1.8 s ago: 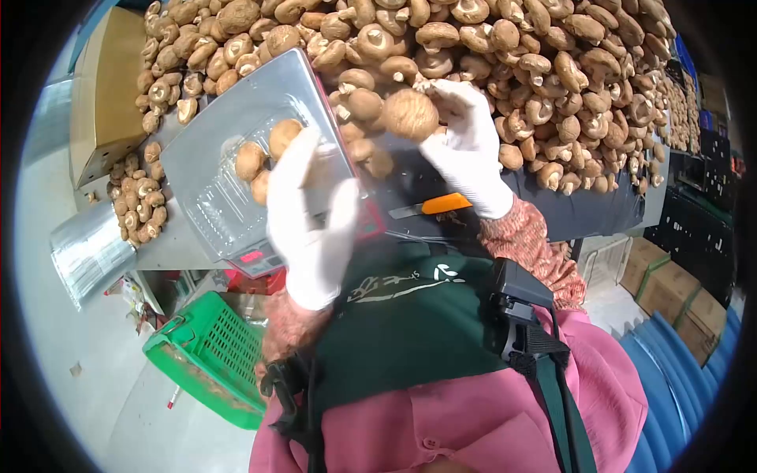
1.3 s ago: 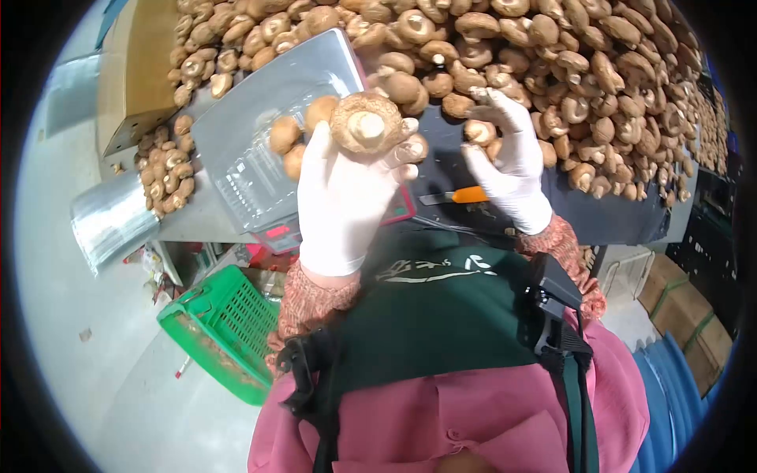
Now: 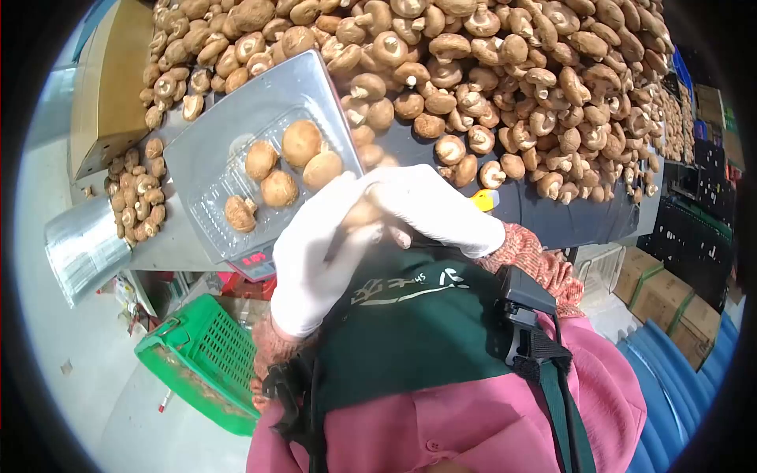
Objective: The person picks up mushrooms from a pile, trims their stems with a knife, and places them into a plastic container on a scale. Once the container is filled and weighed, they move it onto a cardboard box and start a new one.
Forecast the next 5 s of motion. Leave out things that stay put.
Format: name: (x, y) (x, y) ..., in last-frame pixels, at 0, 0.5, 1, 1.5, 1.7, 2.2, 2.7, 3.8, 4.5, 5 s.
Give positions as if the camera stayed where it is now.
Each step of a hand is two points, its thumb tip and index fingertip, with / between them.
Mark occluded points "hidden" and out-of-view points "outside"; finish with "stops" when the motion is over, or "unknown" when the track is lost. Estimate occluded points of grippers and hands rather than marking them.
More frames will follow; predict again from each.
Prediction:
small oval brown mushroom: (361, 213) (205, 201) stops
round brown mushroom with pale split: hidden hidden (423, 85) (371, 146) (371, 151) (373, 160) (333, 188) (238, 218) (249, 212) (249, 212)
large brown mushroom: hidden hidden hidden hidden hidden (443, 51) (451, 72) (415, 114) (368, 198) (378, 194)
left hand: (358, 231)/(350, 182) (210, 210)/(196, 196) (210, 220)/(185, 201) (385, 184)/(325, 125) (384, 181)/(341, 125) (387, 190)/(345, 137) (327, 216)/(309, 163) (251, 231)/(213, 216) (366, 224)/(339, 163) (372, 224)/(364, 160)
right hand: (368, 197)/(360, 212) (395, 87)/(411, 61) (456, 87)/(433, 74) (381, 187)/(386, 117) (376, 185)/(381, 125) (444, 62)/(445, 34) (470, 86)/(449, 67) (449, 119)/(406, 110) (388, 207)/(390, 136) (398, 222)/(407, 150)

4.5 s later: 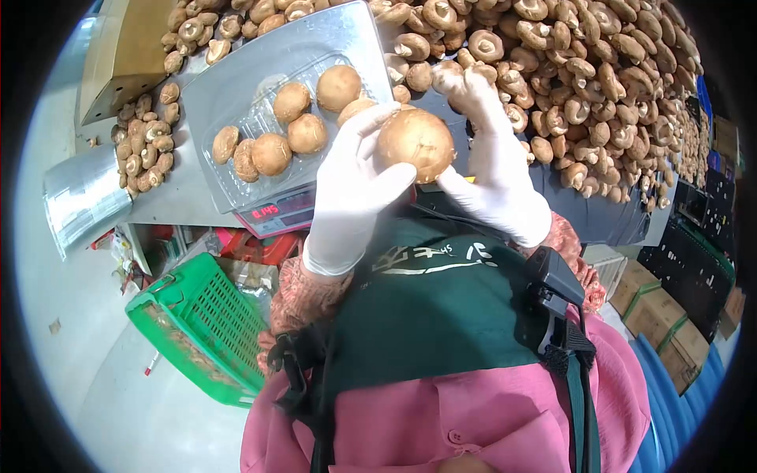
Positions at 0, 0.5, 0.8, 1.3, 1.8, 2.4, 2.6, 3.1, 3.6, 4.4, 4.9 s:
large brown mushroom: (415, 144) (425, 143) (430, 146) (439, 163) (444, 179) hidden hidden hidden hidden hidden hidden
thick-stemmed brown mushroom: hidden hidden hidden hidden hidden (538, 159) (538, 159) (517, 146) (485, 158) hidden hidden
flat-capped brown mushroom: hidden hidden hidden hidden hidden hidden hidden hidden hidden (583, 176) (557, 154)
left hand: (412, 170)/(388, 106) (415, 174)/(411, 109) (420, 178)/(409, 105) (437, 192)/(425, 121) (439, 208)/(425, 137) (461, 208)/(461, 167) (467, 208)/(466, 174) (468, 183)/(472, 163) (480, 167)/(474, 135) (477, 202)/(480, 177) (480, 198)/(481, 176)
right hand: (432, 159)/(448, 84) (442, 177)/(467, 98) (446, 179)/(462, 116) (453, 193)/(462, 157) (470, 207)/(500, 200) (551, 241)/(559, 214) (527, 196)/(541, 169) (534, 172)/(515, 128) (485, 186)/(490, 127) (557, 204)/(564, 189) (568, 168)/(558, 146)

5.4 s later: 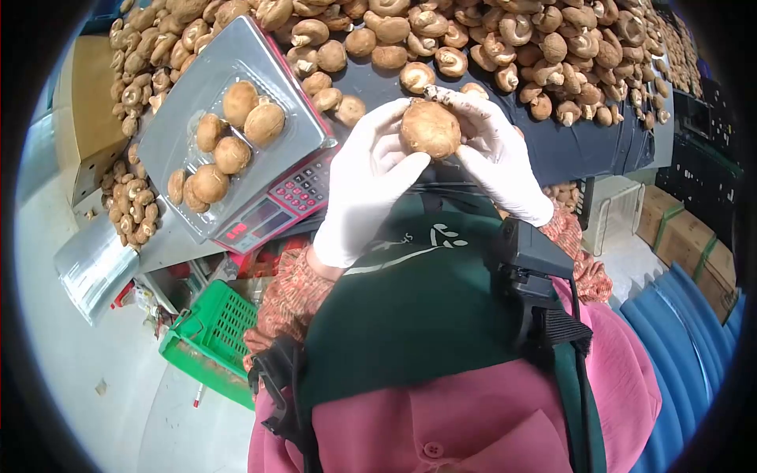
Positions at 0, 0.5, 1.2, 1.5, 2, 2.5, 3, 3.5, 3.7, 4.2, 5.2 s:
flat-capped brown mushroom: (429, 129) (414, 126) (335, 177) (531, 215) hidden hidden hidden hidden hidden hidden hidden
smooth brown mushroom: (474, 92) (474, 92) (474, 92) (474, 92) (530, 154) (483, 183) (231, 205) (181, 164) (180, 150) stops
left hand: (427, 159)/(405, 100) (388, 159)/(374, 115) (299, 199)/(307, 161) (322, 215)/(337, 193) (340, 206)/(351, 183) (375, 205)/(381, 171) (283, 207)/(236, 154) (198, 162)/(173, 154) (164, 189)/(147, 176) (200, 203)/(168, 191) unknown
right hand: (453, 149)/(441, 102) (431, 142)/(415, 111) (349, 208)/(344, 143) (531, 230)/(547, 201) (526, 156)/(528, 122) (475, 208)/(479, 120) (307, 207)/(251, 173) (357, 144)/(331, 94) (371, 132)/(351, 83) (402, 125)/(389, 89) (486, 54)/(481, 44)

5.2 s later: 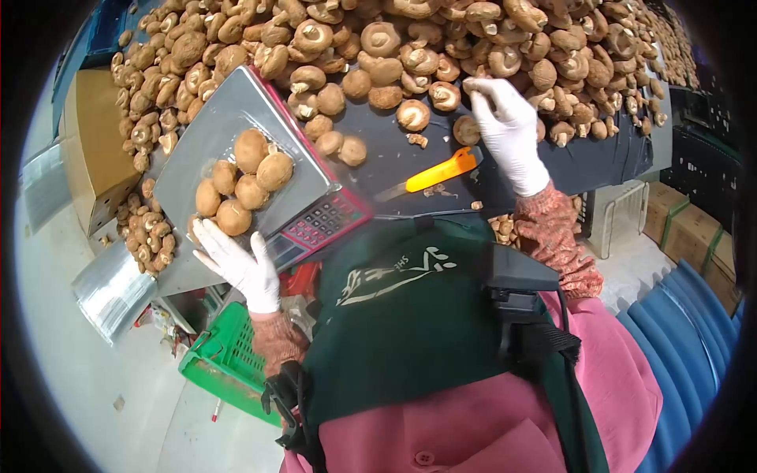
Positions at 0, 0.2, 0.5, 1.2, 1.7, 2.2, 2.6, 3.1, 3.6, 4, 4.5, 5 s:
round brown mushroom: (419, 61) (419, 61) (419, 59) (317, 196) (205, 276) (212, 238) (197, 231) (197, 227) (216, 243) (207, 239) (211, 233) (213, 231)
right hand: (475, 94)/(470, 84) (450, 99)/(449, 88) (417, 78)/(431, 53) (348, 214)/(335, 196) (346, 193)/(337, 179) (322, 201)/(296, 176) (319, 200)/(291, 182) (350, 170)/(329, 147) (367, 168)/(350, 137) (369, 168)/(350, 140) (336, 163)/(326, 138) (291, 151)/(289, 131)

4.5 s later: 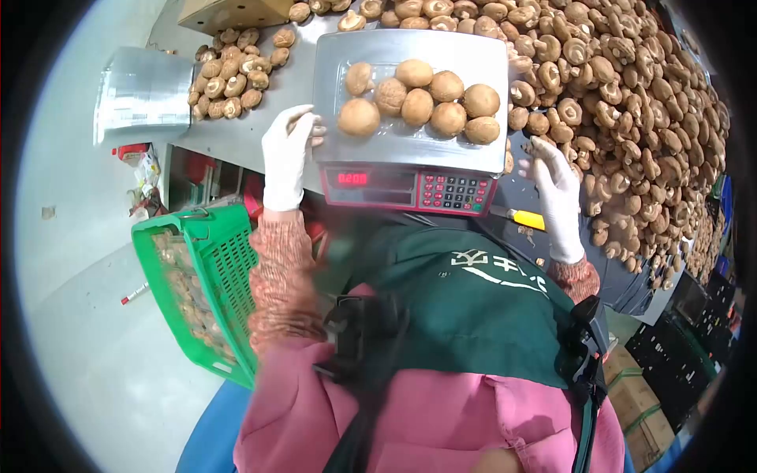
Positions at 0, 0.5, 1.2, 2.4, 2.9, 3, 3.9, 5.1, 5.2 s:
clear plastic tray: (418, 102) (418, 102) (417, 101) (397, 86) outside outside outside stops
clear plastic tray: hidden hidden hidden hidden hidden hidden (103, 85) (469, 104) (469, 104)
small brown mushroom: (446, 86) (446, 86) (446, 86) (415, 66) outside outside hidden hidden hidden
cracked-cap brown mushroom: (390, 96) (390, 96) (390, 96) (358, 75) outside outside hidden hidden hidden
small oval brown mushroom: (358, 78) (358, 78) (358, 78) (333, 63) outside outside hidden hidden hidden
round brown mushroom with pale split: (416, 106) (416, 106) (416, 106) (383, 89) outside outside hidden hidden hidden
smooth brown mushroom: (414, 73) (414, 73) (414, 73) (381, 55) outside outside hidden hidden hidden
round brown mushroom: (358, 118) (363, 118) (355, 116) (337, 96) (206, 6) outside hidden hidden hidden
left hand: (308, 116)/(308, 106) (344, 122)/(344, 115) (363, 130)/(332, 97) (306, 92)/(311, 88) (193, 15)/(197, 12) (177, 15)/(177, 13) (107, 100)/(103, 103) (560, 213)/(566, 186) (574, 215)/(584, 184)
right hand: (535, 162)/(532, 141) (506, 127)/(504, 113) (504, 127)/(502, 117) (481, 100)/(479, 94) outside outside (599, 114)/(595, 101) (598, 198)/(585, 184) (595, 211)/(582, 197)

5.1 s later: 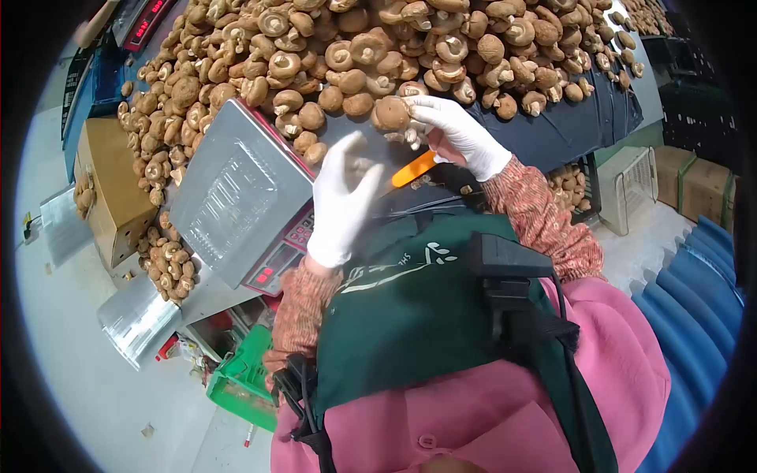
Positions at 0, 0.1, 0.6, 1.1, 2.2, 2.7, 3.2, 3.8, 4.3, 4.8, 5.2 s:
orange-handled knife: (412, 171) (412, 171) (412, 171) (412, 171) (398, 184) (428, 184) (418, 177) (397, 161) (408, 183) (417, 170) (394, 184)
light brown mushroom: (390, 115) (398, 127) (395, 164) (392, 183) hidden hidden hidden (347, 219) (331, 206) (321, 215) (232, 207)
white-stemmed brown mushroom: hidden hidden (437, 120) (417, 162) (355, 177) (338, 188) (346, 201) (365, 201) (345, 182) (335, 192) (239, 185)
left hand: (382, 169)/(366, 140) (397, 155)/(374, 119) (405, 183)/(383, 142) (426, 183)/(411, 153) (346, 188)/(373, 165) (334, 195)/(353, 177) (351, 212)/(355, 186) (386, 221)/(357, 176) (368, 197)/(331, 165) (367, 200)/(313, 169) (251, 195)/(222, 171)
right hand: (414, 105)/(396, 105) (423, 121)/(401, 121) (439, 124)/(445, 106) (431, 172)/(435, 157) (414, 182)/(407, 173) (420, 191)/(419, 173) (416, 189)/(419, 170) (373, 201)/(376, 192) (397, 191)/(385, 167) (412, 182)/(410, 160) (407, 194)/(408, 178)

